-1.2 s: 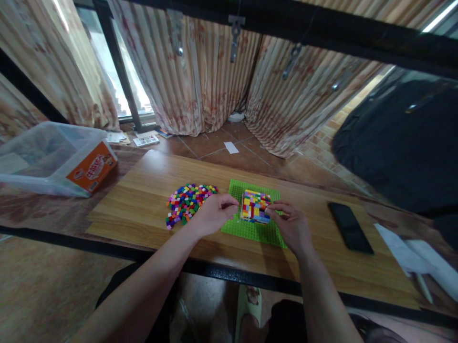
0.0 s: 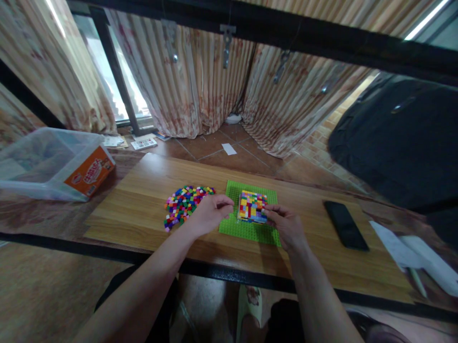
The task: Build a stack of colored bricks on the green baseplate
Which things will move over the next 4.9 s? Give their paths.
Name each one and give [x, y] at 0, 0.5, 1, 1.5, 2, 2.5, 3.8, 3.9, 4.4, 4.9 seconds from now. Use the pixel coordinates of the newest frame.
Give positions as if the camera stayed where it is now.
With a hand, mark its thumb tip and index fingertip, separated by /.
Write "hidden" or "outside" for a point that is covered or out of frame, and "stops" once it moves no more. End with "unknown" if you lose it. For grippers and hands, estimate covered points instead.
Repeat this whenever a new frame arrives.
small purple brick: hidden [217, 216] [217, 216] [216, 217] [222, 207] [228, 208] [273, 200] [266, 204] [259, 209] [259, 209]
left hand: [233, 210]/[235, 210] [216, 191]/[218, 190] [216, 193]/[218, 192] [215, 196]/[218, 196] [224, 206]/[223, 211] [228, 209]/[229, 211] [224, 201]/[224, 203] stops
right hand: [263, 210]/[265, 209] [255, 205]/[253, 204] [219, 218]/[214, 214] [219, 218]/[215, 217] [222, 211]/[222, 207] [227, 208]/[228, 211] [274, 202]/[273, 199] [268, 206]/[267, 203] [259, 210]/[260, 207] [259, 209]/[262, 208]

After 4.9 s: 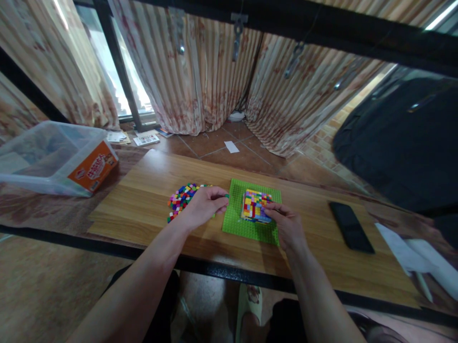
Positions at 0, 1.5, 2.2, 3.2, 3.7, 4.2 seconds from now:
small green brick: [227, 196] [242, 212] [251, 208] [260, 205] stops
left hand: [231, 201]/[230, 202] [246, 213]/[243, 214] [244, 211]/[243, 211] [240, 205]/[238, 205] stops
right hand: [264, 209]/[267, 208] [244, 214]/[240, 210] [256, 211]/[253, 209] [260, 207]/[261, 205] unknown

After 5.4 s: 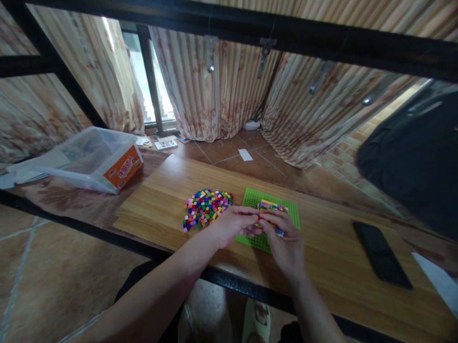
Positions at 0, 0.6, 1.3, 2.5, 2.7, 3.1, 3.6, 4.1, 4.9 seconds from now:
small red brick: [258, 218] [268, 214] [268, 215] hidden hidden hidden hidden hidden hidden
small dark blue brick: hidden hidden hidden hidden hidden hidden [259, 211] [270, 209] hidden
left hand: [264, 219]/[262, 216] [258, 212]/[258, 215] [256, 212]/[255, 213] [227, 206]/[233, 205] [232, 212]/[239, 212] [237, 214]/[240, 217] [255, 214]/[262, 216] [265, 217]/[269, 220] [264, 214]/[271, 208]
right hand: [262, 221]/[259, 218] [271, 218]/[269, 215] [271, 218]/[269, 216] [280, 215]/[278, 213] [280, 215]/[278, 213] [281, 215]/[277, 214] [282, 214]/[279, 212] [283, 215]/[279, 212] [279, 215]/[277, 211]

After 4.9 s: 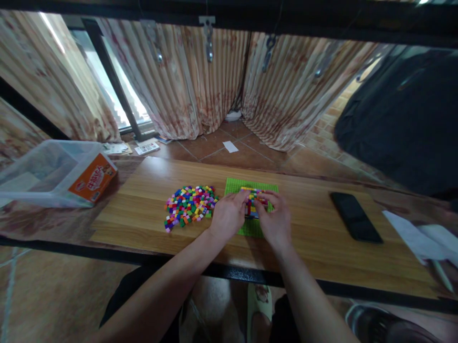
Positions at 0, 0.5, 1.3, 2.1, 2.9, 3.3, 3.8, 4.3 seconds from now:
left hand: [244, 202]/[250, 195] [244, 203]/[250, 195] [230, 201]/[238, 192] [211, 199]/[214, 202] [243, 204]/[246, 206] [243, 204]/[245, 203] [242, 204]/[245, 202] [230, 198]/[236, 196]

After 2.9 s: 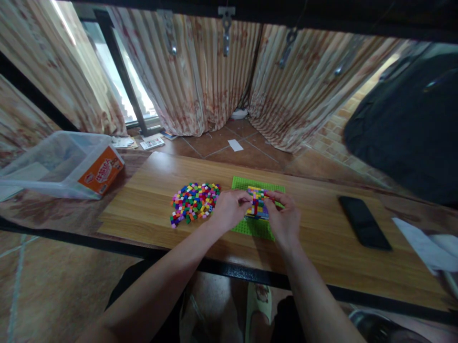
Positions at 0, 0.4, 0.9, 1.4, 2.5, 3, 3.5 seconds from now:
left hand: [249, 203]/[252, 206] [249, 203]/[251, 203] [248, 203]/[251, 201] [236, 196]/[242, 195] [226, 198]/[232, 201] [244, 204]/[246, 203] [246, 203]/[251, 204]
right hand: [268, 198]/[266, 194] [258, 199]/[262, 193] [256, 200]/[261, 192] [258, 200]/[262, 192] [263, 198]/[264, 193] stops

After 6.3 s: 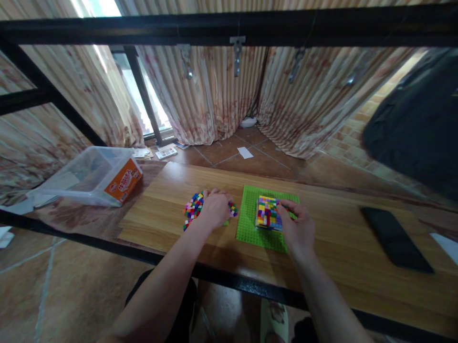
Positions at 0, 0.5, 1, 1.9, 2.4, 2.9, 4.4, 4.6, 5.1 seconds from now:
small red brick: hidden hidden [248, 204] [264, 209] [269, 212] [264, 213] [260, 213] hidden hidden
left hand: [227, 208]/[231, 208] [226, 208]/[232, 209] [244, 206]/[250, 208] [260, 216]/[262, 213] [252, 215]/[260, 217] [252, 216]/[261, 217] [254, 219]/[261, 219] stops

